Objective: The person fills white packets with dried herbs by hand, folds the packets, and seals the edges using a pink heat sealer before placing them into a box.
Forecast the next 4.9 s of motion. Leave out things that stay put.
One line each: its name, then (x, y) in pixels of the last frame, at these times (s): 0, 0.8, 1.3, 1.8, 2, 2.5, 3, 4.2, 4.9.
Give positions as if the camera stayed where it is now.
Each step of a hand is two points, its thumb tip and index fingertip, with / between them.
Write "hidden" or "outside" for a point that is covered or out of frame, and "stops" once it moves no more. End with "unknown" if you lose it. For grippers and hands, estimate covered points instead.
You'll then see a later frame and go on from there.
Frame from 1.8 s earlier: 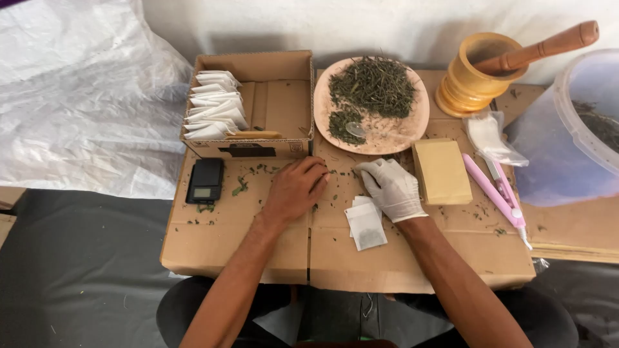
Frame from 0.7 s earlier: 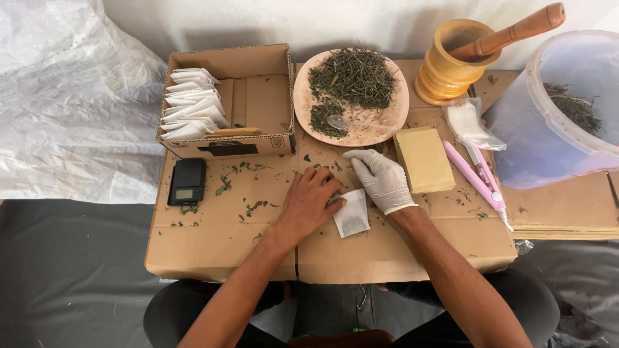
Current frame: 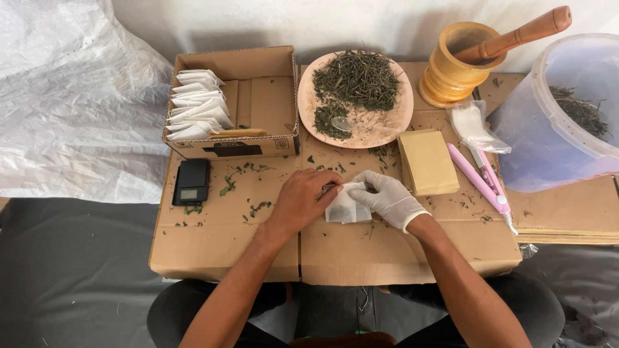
white tea bag with string: (352, 201) (342, 190) (346, 189) (357, 182) stops
white tea bag with string: (335, 214) (332, 205) (320, 193) (249, 94) (247, 116) (251, 126) (246, 123) (207, 43) (207, 65)
left hand: (338, 187)/(341, 184) (337, 187)/(328, 177) (324, 183)/(324, 175) (231, 94)/(235, 81) (234, 111)/(240, 105) (235, 124)/(242, 126) (242, 122)/(251, 122) (192, 25)/(204, 25) (184, 63)/(192, 64)
right hand: (347, 199)/(352, 193) (340, 191)/(342, 183) (348, 187)/(344, 170) (356, 179)/(356, 171) stops

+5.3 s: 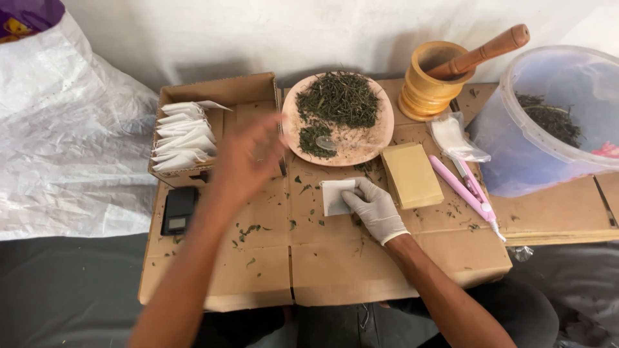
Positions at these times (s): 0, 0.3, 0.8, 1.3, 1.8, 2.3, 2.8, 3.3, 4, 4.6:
white tea bag with string: (339, 197) (337, 214) (317, 204) (318, 206) (328, 207) (340, 220) (345, 227) (343, 227) (338, 226) (337, 224)
pink heat sealer: (465, 187) (465, 187) (466, 185) (467, 187) (505, 211) (377, 218) (374, 215) (370, 216) (365, 216) (363, 215)
left hand: (285, 147)/(285, 115) (329, 217)/(322, 193) (313, 204)/(306, 205) (313, 207)/(312, 198) (321, 209)/(307, 178) (340, 224)/(318, 183) (343, 227)/(322, 186) (345, 228)/(332, 193) (342, 222)/(339, 216) (344, 220)/(340, 217)
right hand: (342, 196)/(341, 188) (341, 205)/(341, 199) (468, 187)/(477, 171) (466, 202)/(479, 199) (500, 253)/(493, 191) (378, 248)/(382, 214) (372, 238)/(376, 214) (371, 236)/(375, 212) (366, 236)/(368, 212) (363, 234)/(364, 210)

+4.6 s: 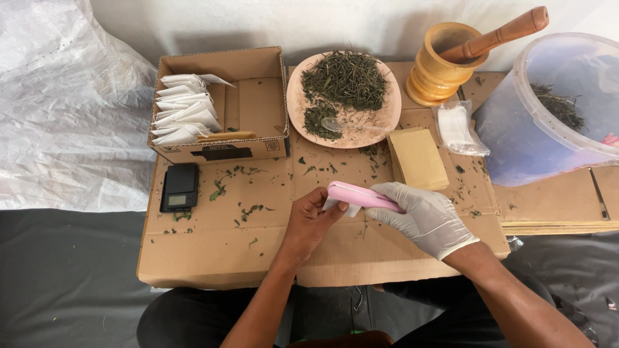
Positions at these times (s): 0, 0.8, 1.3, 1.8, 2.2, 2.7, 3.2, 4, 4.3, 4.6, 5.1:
pink heat sealer: (366, 197) (361, 191) (361, 186) stops
left hand: (351, 200)/(347, 196) (339, 195)/(343, 193) (325, 195)/(340, 193) (337, 192)/(344, 194) (340, 196)/(342, 197) stops
right hand: (369, 214)/(370, 191) (364, 205)/(363, 187) (358, 199)/(361, 185) (358, 199)/(360, 186) (357, 201)/(359, 188) (358, 201)/(357, 194) (360, 201)/(356, 195) (361, 199)/(359, 191) (360, 198)/(360, 190) stops

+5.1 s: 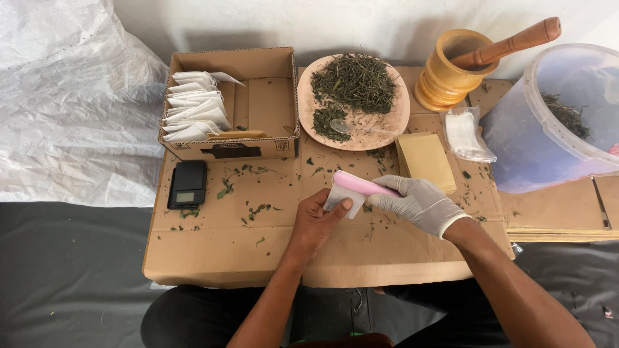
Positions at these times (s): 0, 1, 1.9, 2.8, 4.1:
pink heat sealer: (368, 187) (374, 189) (389, 188) (391, 193) (518, 185)
right hand: (368, 200)/(370, 189) (366, 200)/(368, 186) (372, 204)/(375, 185) (371, 205)/(373, 185) (475, 200)/(478, 180)

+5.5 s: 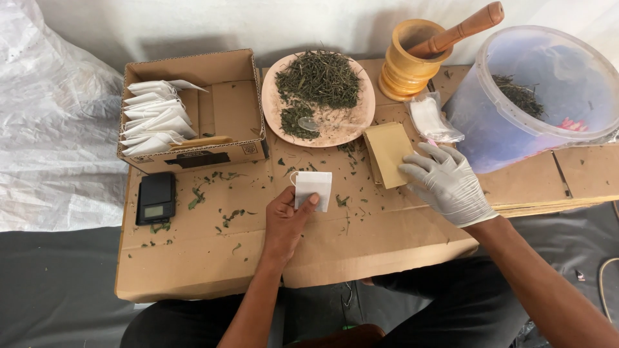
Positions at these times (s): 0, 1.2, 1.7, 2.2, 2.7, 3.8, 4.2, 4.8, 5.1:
white tea bag with string: (312, 190) (314, 187) (316, 192) (310, 195) (310, 195) (328, 208) (325, 208) (316, 220) (320, 216)
brown kraft paper pouch: (393, 154) (361, 152) (324, 197) (317, 204) (314, 203) (301, 198) (292, 193) (291, 199) (295, 199)
left hand: (319, 193)/(315, 196) (316, 202)/(313, 182) (313, 203)/(313, 188) (314, 205)/(314, 205) (313, 205)/(314, 195) (278, 198)/(296, 197) (299, 191)/(291, 169) (282, 188)/(289, 165) (284, 191)/(291, 167)
right hand: (406, 184)/(402, 167) (395, 134)/(390, 130) (337, 176)/(335, 166) (315, 192)/(294, 190) (313, 190)/(298, 160) (326, 195)/(324, 185) (315, 191)/(322, 185) (299, 201)/(312, 201) (305, 191)/(315, 198)

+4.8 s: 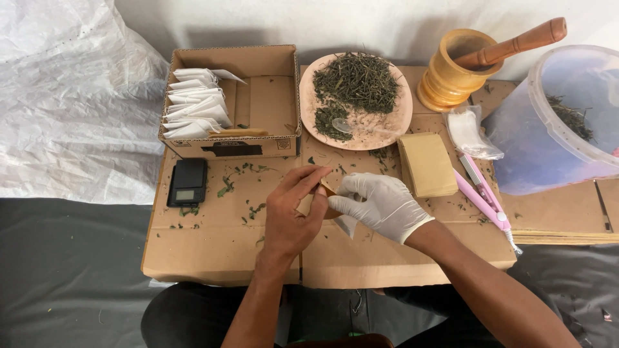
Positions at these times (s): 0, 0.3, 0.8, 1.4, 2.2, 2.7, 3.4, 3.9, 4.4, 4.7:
white tea bag with string: (346, 223) (350, 220) hidden hidden (374, 181) (362, 178) (345, 173) (340, 177) (335, 186) (332, 189)
brown kraft paper pouch: (325, 200) (329, 201) (344, 204) (349, 213) (336, 201) (337, 201) (328, 193) (325, 190) (323, 194) (321, 196)
left hand: (320, 188)/(329, 166) (322, 191)/(331, 168) (344, 227)/(357, 171) (357, 233)/(364, 183) (353, 223)/(331, 170) (357, 229)/(329, 170) (348, 209)/(316, 167) (345, 200)/(318, 167) (348, 201)/(321, 173) (346, 203)/(319, 178)
right hand: (331, 203)/(344, 204) (337, 193)/(346, 201) (364, 206)/(350, 192) (358, 220)/(363, 215) (383, 175)/(377, 161) (368, 176)/(361, 167) (351, 179)/(344, 151) (341, 184)/(340, 176) (336, 194)/(324, 184) (326, 213)/(320, 193)

